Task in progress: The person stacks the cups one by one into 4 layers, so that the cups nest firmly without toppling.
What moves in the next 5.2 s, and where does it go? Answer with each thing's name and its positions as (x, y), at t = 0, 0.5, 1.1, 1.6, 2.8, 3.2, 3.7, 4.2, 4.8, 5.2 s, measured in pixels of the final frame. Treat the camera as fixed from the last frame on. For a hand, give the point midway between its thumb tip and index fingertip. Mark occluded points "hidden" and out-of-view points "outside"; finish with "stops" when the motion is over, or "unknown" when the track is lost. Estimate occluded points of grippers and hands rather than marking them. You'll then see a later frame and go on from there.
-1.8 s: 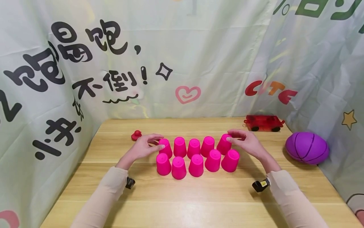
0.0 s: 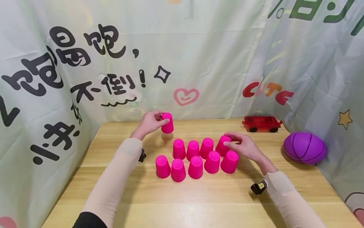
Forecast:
pink plastic cup: (167, 123) (171, 119) (175, 123) stops
pink plastic cup: (223, 145) (223, 146) (224, 145) (223, 145) (223, 145) (223, 143) (212, 127) (196, 121) (188, 122) (187, 123)
left hand: (170, 117) (174, 115) (177, 118) (175, 118) (169, 115) (168, 119) (173, 129) (180, 139) (183, 143) (184, 145)
right hand: (228, 139) (228, 140) (228, 139) (228, 140) (228, 141) (227, 139) (216, 123) (200, 116) (190, 117) (189, 118)

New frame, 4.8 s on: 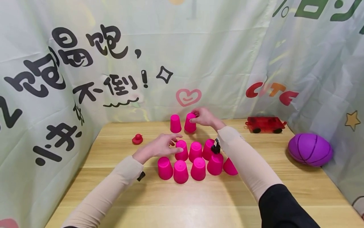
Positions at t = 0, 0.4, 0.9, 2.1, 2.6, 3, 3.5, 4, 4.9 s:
pink plastic cup: (181, 150) (181, 150) (182, 150) (177, 146) (166, 137) (163, 130) (163, 126) stops
left hand: (185, 145) (186, 146) (185, 148) (180, 142) (170, 133) (165, 126) (164, 122) stops
right hand: (193, 118) (191, 119) (191, 120) (191, 119) (192, 116) (202, 116) (217, 134) (234, 150) (236, 157)

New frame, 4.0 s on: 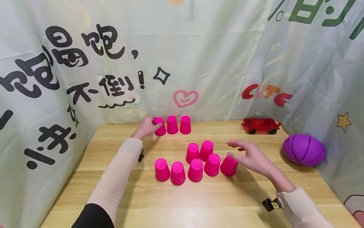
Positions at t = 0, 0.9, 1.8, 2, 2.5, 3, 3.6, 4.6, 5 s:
pink plastic cup: (229, 165) (230, 164) (231, 164) (229, 163) (224, 147) (215, 137) (205, 130) (198, 125) (198, 125)
left hand: (162, 123) (163, 122) (153, 125) (157, 133) (163, 152) (166, 164) stops
right hand: (231, 151) (233, 158) (234, 159) (233, 158) (227, 141) (218, 131) (207, 123) (200, 120) (200, 120)

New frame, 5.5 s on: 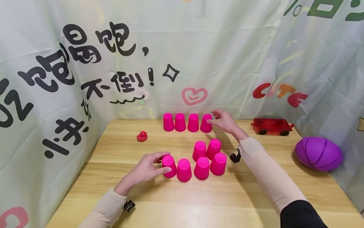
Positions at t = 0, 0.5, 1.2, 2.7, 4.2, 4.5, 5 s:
pink plastic cup: (169, 166) (166, 155) (164, 120) (172, 109) stops
pink plastic cup: (213, 148) (213, 148) (213, 148) (214, 149) (213, 134) (211, 122) (205, 114)
left hand: (173, 163) (170, 153) (168, 118) (175, 105) (170, 103) (168, 113) (175, 132)
right hand: (213, 117) (218, 129) (219, 144) (217, 146) (217, 129) (214, 117) (208, 110)

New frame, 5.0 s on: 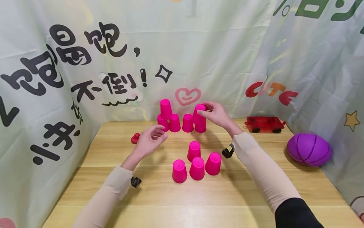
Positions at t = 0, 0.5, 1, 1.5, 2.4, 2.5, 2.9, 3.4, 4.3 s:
pink plastic cup: (180, 171) (180, 171) (180, 171) (180, 171) (180, 171) (180, 171) (177, 168) (175, 137) (182, 115)
left hand: (169, 133) (176, 153) (180, 169) (183, 171) (184, 171) (185, 171) (181, 167) (179, 135) (186, 112)
right hand: (202, 109) (200, 106) (198, 105) (199, 104) (198, 103) (200, 102) (209, 107) (210, 130) (215, 158)

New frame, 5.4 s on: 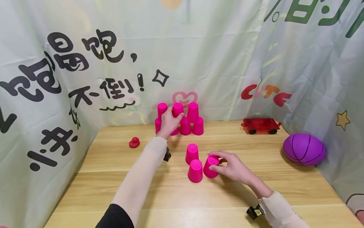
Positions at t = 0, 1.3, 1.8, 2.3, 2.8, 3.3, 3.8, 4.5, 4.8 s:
pink plastic cup: (211, 167) (211, 167) (211, 167) (211, 165) (210, 144) (204, 131) (199, 121) (195, 108) (192, 100)
left hand: (182, 109) (181, 103) (176, 103) (181, 135) (188, 162) (197, 171) (201, 172) stops
right hand: (212, 163) (212, 163) (213, 163) (214, 165) (212, 144) (205, 129) (201, 119) (196, 105) (192, 98)

